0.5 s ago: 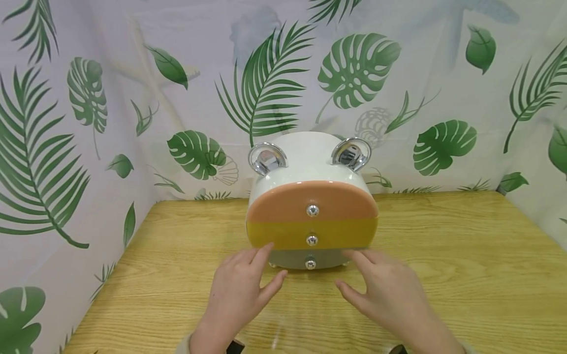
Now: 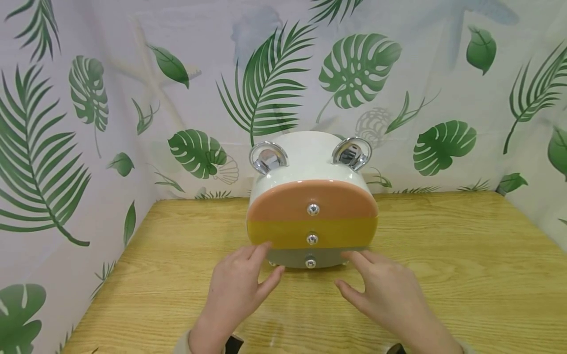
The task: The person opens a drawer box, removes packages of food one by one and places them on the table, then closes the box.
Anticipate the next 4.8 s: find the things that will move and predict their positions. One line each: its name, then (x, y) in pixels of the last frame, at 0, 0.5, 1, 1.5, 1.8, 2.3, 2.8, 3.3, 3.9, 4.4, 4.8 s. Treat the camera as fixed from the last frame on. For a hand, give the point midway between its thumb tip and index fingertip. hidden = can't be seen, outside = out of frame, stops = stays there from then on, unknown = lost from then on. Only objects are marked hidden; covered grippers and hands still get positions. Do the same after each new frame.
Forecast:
orange drawer with silver knob: (312, 202) (312, 202) (312, 202) (312, 202) (312, 202) (312, 202) (312, 202) (310, 199) (311, 203) (314, 217) (316, 232)
left hand: (287, 250) (266, 226) (253, 207) (258, 202) stops
right hand: (343, 263) (342, 262) (337, 260) (331, 249) (324, 236) (319, 216) (315, 208) (314, 204) (317, 210) (319, 224) (320, 239)

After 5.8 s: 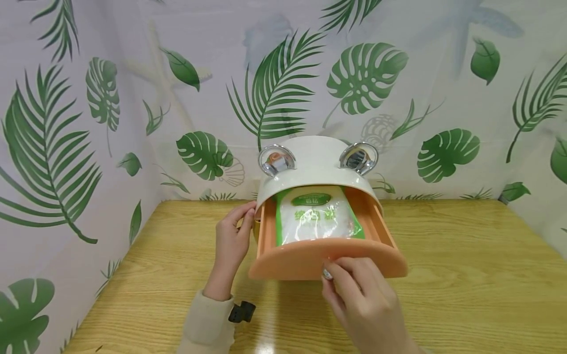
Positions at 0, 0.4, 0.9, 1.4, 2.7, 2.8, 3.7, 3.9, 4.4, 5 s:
right hand: (333, 261) (330, 268) (328, 270) (327, 273) (354, 240) (358, 236) (355, 220) (353, 221) (353, 233) (349, 232)

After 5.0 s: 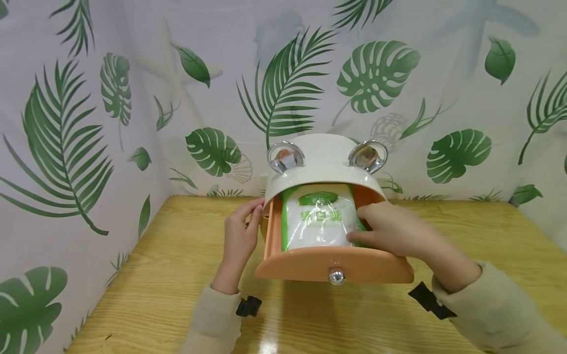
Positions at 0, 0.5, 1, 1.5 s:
right hand: (357, 231) (355, 222) (349, 211) (354, 199)

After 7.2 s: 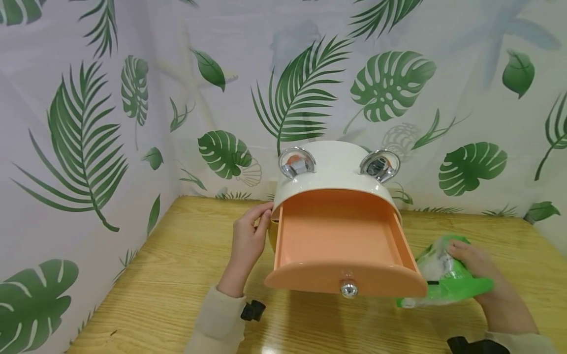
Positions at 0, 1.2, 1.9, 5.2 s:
right hand: (439, 242) (453, 272) (423, 287) unknown

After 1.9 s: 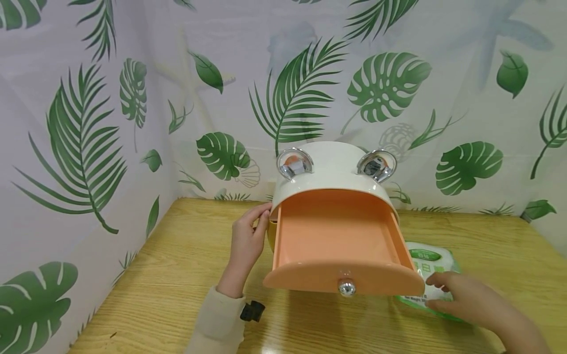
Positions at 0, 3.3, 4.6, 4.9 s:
white and green sugar packet: (431, 276) hidden (417, 233) (417, 233)

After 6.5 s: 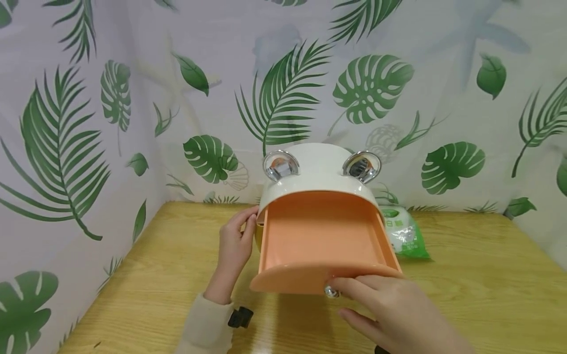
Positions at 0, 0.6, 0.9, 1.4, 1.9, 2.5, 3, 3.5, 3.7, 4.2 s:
orange drawer with silver knob: (327, 265) (328, 265) (327, 261) (325, 238) (323, 226) (321, 214) stops
right hand: (331, 292) (333, 286) (333, 277) (331, 250) (327, 235) (334, 224) (337, 222) (332, 223) (327, 232) (322, 248)

